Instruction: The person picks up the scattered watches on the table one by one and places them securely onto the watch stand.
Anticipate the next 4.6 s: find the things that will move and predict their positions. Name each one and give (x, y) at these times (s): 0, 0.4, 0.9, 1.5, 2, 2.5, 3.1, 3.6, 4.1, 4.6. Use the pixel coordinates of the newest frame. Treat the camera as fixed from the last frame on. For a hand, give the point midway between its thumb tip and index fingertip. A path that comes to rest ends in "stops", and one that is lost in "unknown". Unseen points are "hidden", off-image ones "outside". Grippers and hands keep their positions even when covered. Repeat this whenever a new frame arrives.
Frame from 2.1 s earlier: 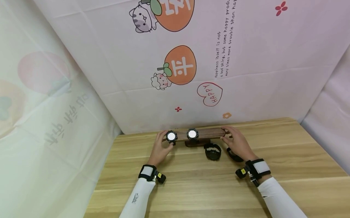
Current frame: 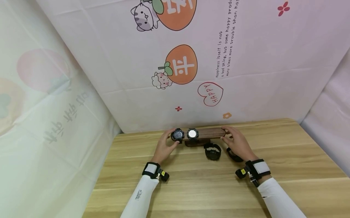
left hand: (181, 136) (181, 135) (182, 136) (183, 136) (184, 136) (183, 136) (181, 138) (180, 141) (184, 146) (189, 150)

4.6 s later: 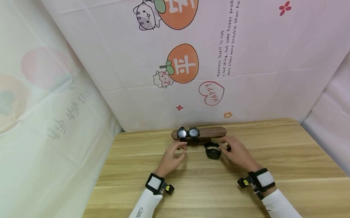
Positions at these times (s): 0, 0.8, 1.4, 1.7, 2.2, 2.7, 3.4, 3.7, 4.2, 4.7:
black digital watch: (213, 152) (213, 152) (213, 152) (213, 152) (211, 153) (210, 154) (207, 156) (205, 157) stops
left hand: (190, 148) (195, 154) (198, 156) (198, 157) (199, 157) (200, 158) (203, 158) stops
right hand: (222, 145) (217, 152) (217, 152) (216, 152) (215, 152) (214, 151) (212, 152) stops

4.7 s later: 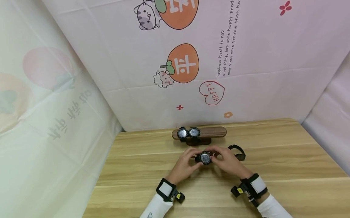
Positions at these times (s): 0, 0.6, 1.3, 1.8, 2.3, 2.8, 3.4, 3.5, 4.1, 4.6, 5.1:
black digital watch: (205, 158) (204, 158) (204, 155) (204, 154) (203, 155) (203, 156) (204, 157) (204, 157) (205, 156) (207, 155) (210, 152)
left hand: (206, 158) (204, 157) (203, 155) (205, 156) (205, 155) (205, 157) (206, 157) (206, 157) (192, 144) (182, 137) (180, 136)

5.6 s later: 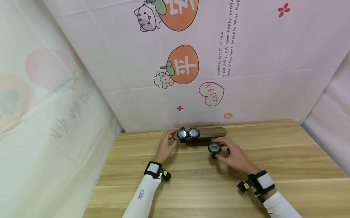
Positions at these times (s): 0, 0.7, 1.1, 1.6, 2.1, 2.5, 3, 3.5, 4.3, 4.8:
black digital watch: (214, 149) (220, 145) (223, 144) (227, 142) (230, 140) (231, 137) (231, 135) (229, 133) (226, 132) (223, 132)
right hand: (218, 148) (224, 145) (227, 143) (231, 142) (234, 139) (236, 137) (235, 135) (234, 133) (231, 132) (228, 132)

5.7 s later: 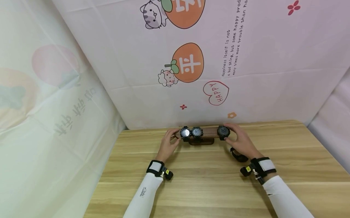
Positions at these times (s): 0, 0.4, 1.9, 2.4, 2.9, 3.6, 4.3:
black digital watch: (223, 132) (221, 132) (216, 132) (214, 132) (212, 132) (210, 132) (209, 132)
right hand: (228, 132) (226, 132) (221, 132) (219, 132) (217, 132) (216, 132) (214, 133)

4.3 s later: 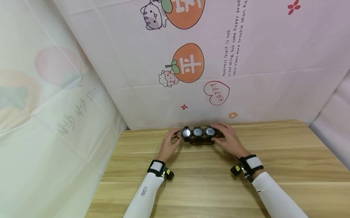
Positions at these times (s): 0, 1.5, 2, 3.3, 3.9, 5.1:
black digital watch: (239, 156) (239, 156) (239, 156) (240, 154) (236, 154) (219, 157)
left hand: (184, 134) (181, 138) (185, 144) (193, 153) (195, 154) (204, 158)
right hand: (215, 133) (226, 133) (231, 140) (243, 155) (238, 156) (220, 156)

